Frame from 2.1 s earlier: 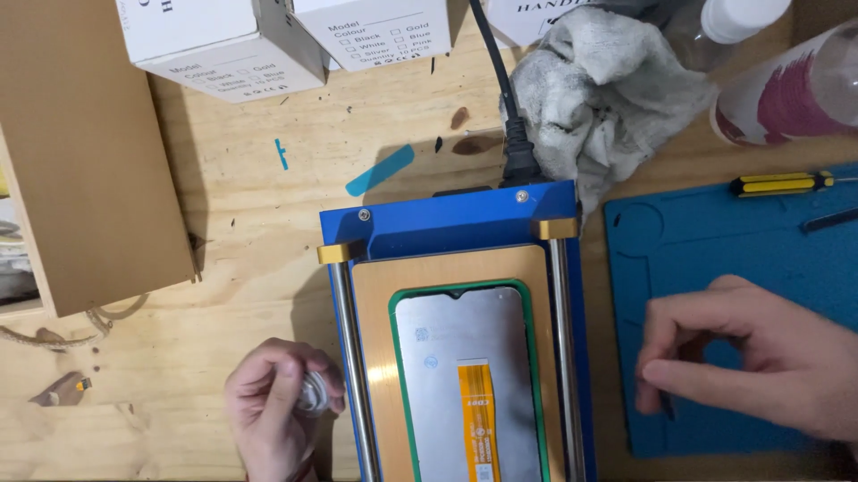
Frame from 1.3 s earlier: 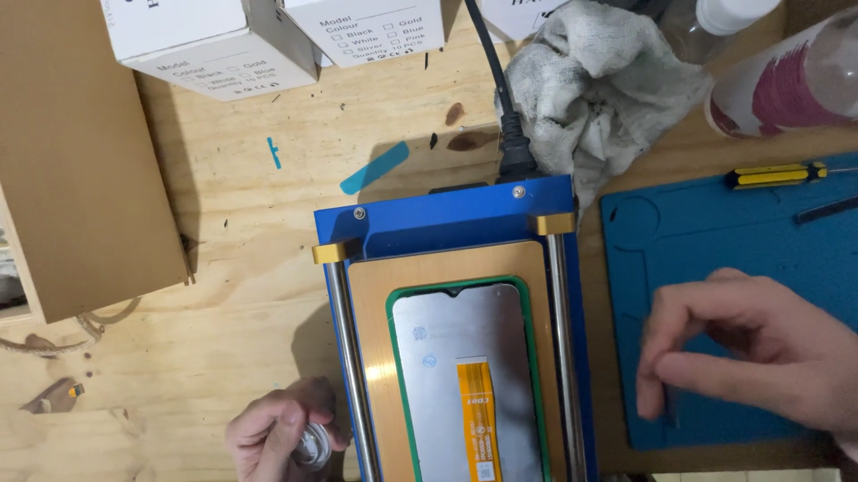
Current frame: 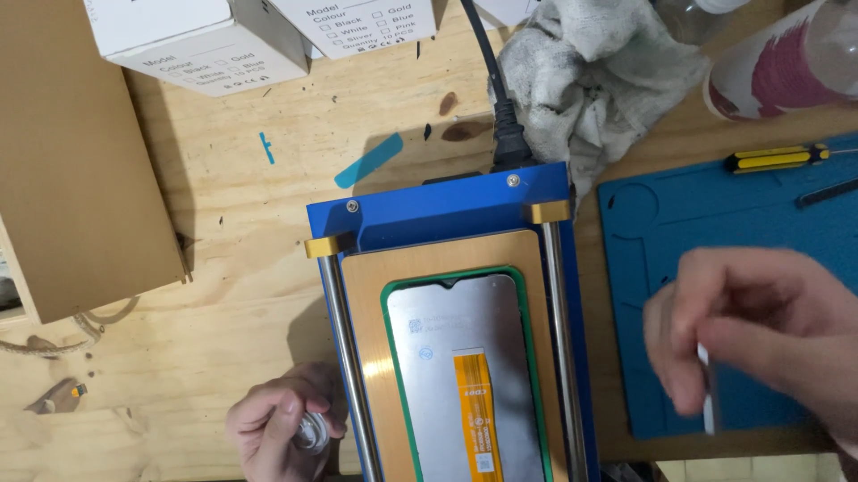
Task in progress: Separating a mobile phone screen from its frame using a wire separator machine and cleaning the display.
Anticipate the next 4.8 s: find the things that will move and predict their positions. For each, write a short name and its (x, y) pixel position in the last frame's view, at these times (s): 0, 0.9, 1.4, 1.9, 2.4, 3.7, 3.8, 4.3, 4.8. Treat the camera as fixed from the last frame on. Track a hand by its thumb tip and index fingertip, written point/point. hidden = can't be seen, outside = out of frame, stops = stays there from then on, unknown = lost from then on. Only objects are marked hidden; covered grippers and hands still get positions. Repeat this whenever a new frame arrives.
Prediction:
small silver spool of cutting wire: (311, 432) (318, 418) (320, 435) (324, 435) (320, 419) (319, 454) (317, 449) (319, 441) (309, 461)
thin flat metal wire handle: (708, 391) (643, 442) (651, 425) (639, 438) (652, 436) (634, 434) (634, 432) (665, 427) (673, 380)
left hand: (292, 401)/(324, 407) (299, 390)/(331, 388) (296, 408)/(330, 404) (302, 408)/(335, 408) (296, 391)/(329, 388) (297, 426)/(331, 420) (295, 420)/(330, 415) (302, 412)/(335, 405) (301, 425)/(342, 429)
right hand: (680, 323)/(666, 344) (606, 405)/(622, 436) (618, 388)/(632, 412) (610, 404)/(618, 430) (618, 411)/(636, 434) (609, 392)/(604, 412) (602, 391)/(612, 412) (629, 400)/(650, 432) (654, 353)/(669, 370)

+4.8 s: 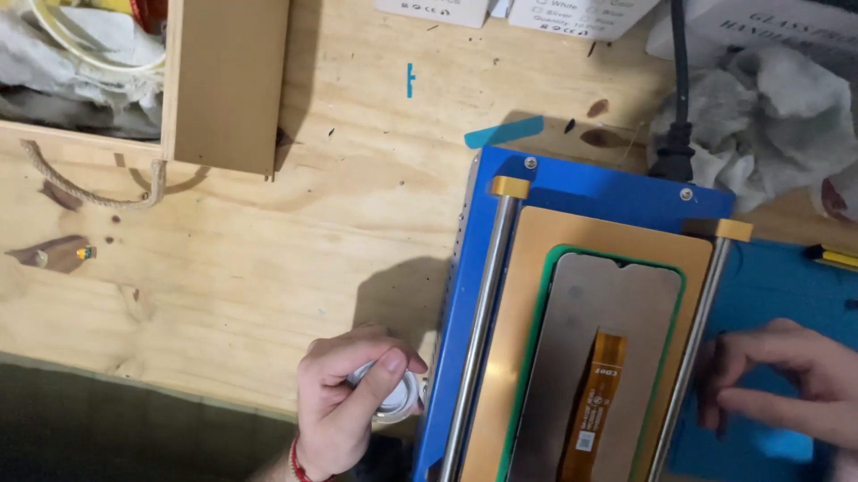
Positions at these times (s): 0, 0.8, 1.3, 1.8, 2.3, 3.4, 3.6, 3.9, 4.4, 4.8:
small silver spool of cutting wire: (391, 394) (347, 431) (367, 428) hidden hidden (343, 392) (350, 387) (360, 381) (377, 373) (384, 369)
thin flat metal wire handle: (721, 419) (725, 396) hidden hidden hidden (710, 411) (708, 427) (728, 436) (677, 454) (670, 464)
left hand: (400, 354)/(423, 374) (358, 395)/(382, 416) (366, 401)/(373, 431) (356, 402)/(352, 438) (343, 388)/(343, 435) (330, 359)/(354, 372) (337, 353)/(360, 361) (347, 349)/(369, 359) (365, 338)/(375, 345) (373, 334)/(383, 344)
right hand: (713, 390)/(715, 410) (740, 359)/(725, 366) (762, 359)/(756, 364) (758, 354)/(751, 346) (760, 353)/(749, 345) (688, 362)/(685, 392) (685, 379)/(682, 410) (705, 383)/(694, 411) (647, 403)/(648, 438) (649, 416)/(646, 448)

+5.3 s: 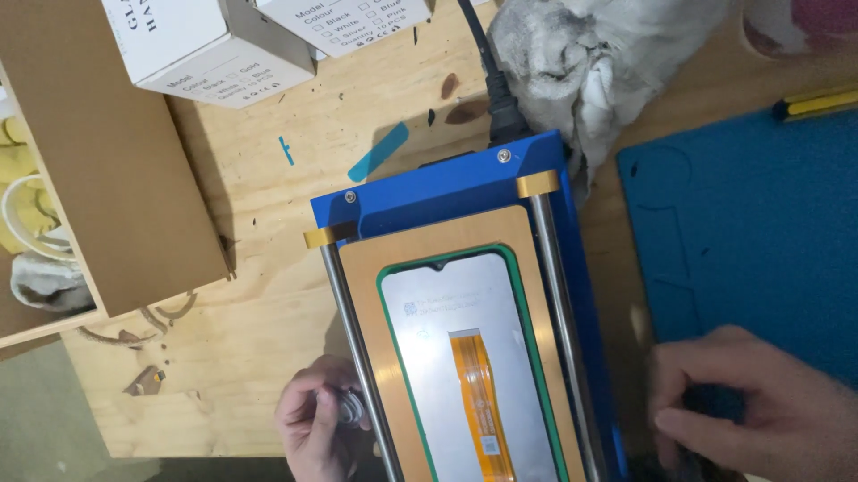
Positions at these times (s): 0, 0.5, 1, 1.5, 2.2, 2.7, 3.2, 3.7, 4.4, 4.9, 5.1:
small silver spool of cutting wire: (349, 407) (342, 403) (345, 406) (347, 410) (350, 457) outside outside outside (351, 458) (345, 432) (340, 427)
thin flat metal wire handle: hidden hidden hidden hidden hidden (759, 436) (727, 422) (653, 445) outside hidden hidden
left hand: (326, 392)/(341, 385) (320, 391)/(343, 388) (326, 391)/(344, 390) (327, 382)/(357, 388) (332, 428)/(351, 435) (325, 467)/(357, 467) outside (331, 481)/outside (333, 433)/(354, 438) (347, 416)/(349, 411) (348, 422)/(353, 403)
right hand: (645, 411)/(654, 445) (663, 440)/(675, 470) outside (696, 467)/(711, 481) (741, 422)/(737, 445) (730, 388)/(742, 407) (696, 361)/(707, 384) (629, 396)/(639, 423) (681, 442)/(693, 471) outside outside

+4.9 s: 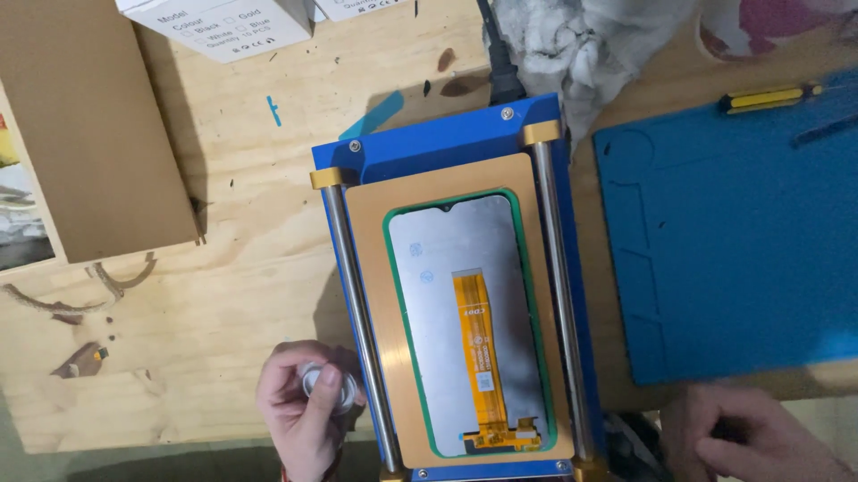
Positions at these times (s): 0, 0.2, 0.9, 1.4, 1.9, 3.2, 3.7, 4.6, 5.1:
small silver spool of cutting wire: (330, 387) (326, 381) (337, 378) (316, 408) (308, 406) outside outside (297, 448) (328, 422)
thin flat metal wire handle: hidden hidden hidden hidden hidden (747, 387) (693, 374) (701, 473) outside
left hand: (333, 370)/(333, 368) (335, 375)/(339, 359) (344, 374)/(338, 353) (305, 380)/(339, 380) (336, 385)/(339, 383) outside/(323, 477) outside (300, 456)/(287, 432) (333, 407)/(341, 398)
right hand: (679, 432)/(689, 453) (695, 441)/(708, 466) unknown

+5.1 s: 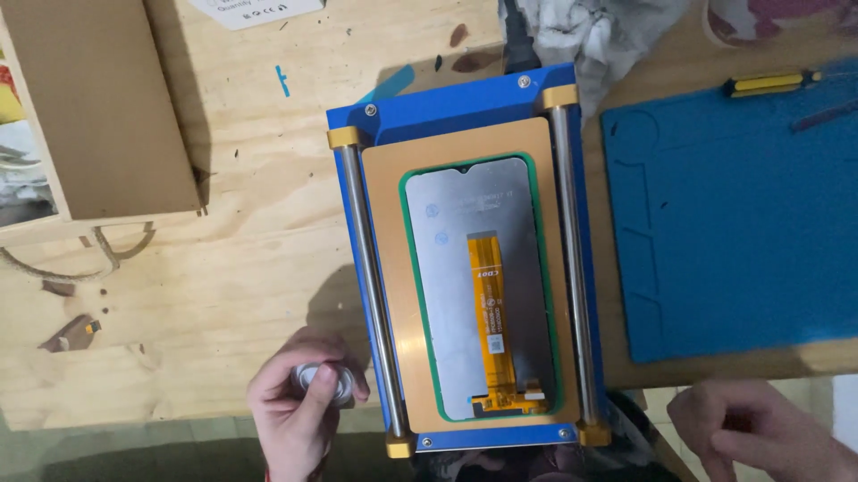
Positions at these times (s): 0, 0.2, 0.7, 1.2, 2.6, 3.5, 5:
small silver spool of cutting wire: (326, 384) (328, 378) (322, 385) (314, 442) (296, 481) (331, 397) outside
thin flat metal wire handle: (731, 469) (749, 473) hidden hidden (655, 413) hidden (708, 410)
left hand: (331, 370)/(339, 362) (333, 363)/(339, 350) (329, 354)/(348, 362) (320, 407)/(345, 413) (271, 459)/(297, 456) (346, 386)/(347, 370) outside
right hand: (699, 424)/(702, 446) (710, 436)/(726, 460) (789, 418)/(818, 439) (794, 394)/(812, 432) (632, 373)/(630, 395) outside (687, 367)/(685, 393)

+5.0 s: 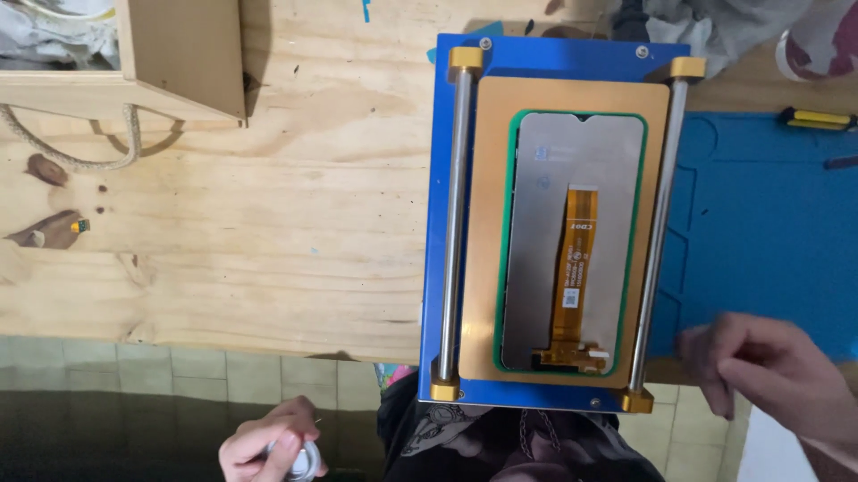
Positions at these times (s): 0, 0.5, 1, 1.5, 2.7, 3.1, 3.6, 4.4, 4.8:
small silver spool of cutting wire: (300, 461) (259, 466) (299, 419) (358, 377) outside outside (288, 418) (292, 395) (295, 403)
thin flat metal wire handle: (729, 399) (697, 382) (703, 442) outside (751, 403) (714, 394) (722, 450) outside outside
left hand: (297, 436)/(316, 449) (253, 443)/(266, 450) (286, 401)/(302, 395) (360, 355)/(371, 362) (304, 474)/(324, 474) (269, 473)/(292, 470) (271, 397)/(291, 393) (283, 376)/(296, 372) (300, 392)/(300, 389)
right hand: (714, 357)/(707, 382) (685, 346)/(673, 364) (691, 407)/(683, 427) (713, 479)/outside (739, 361)/(733, 381) (691, 349)/(697, 377) (708, 415)/(698, 434) outside outside

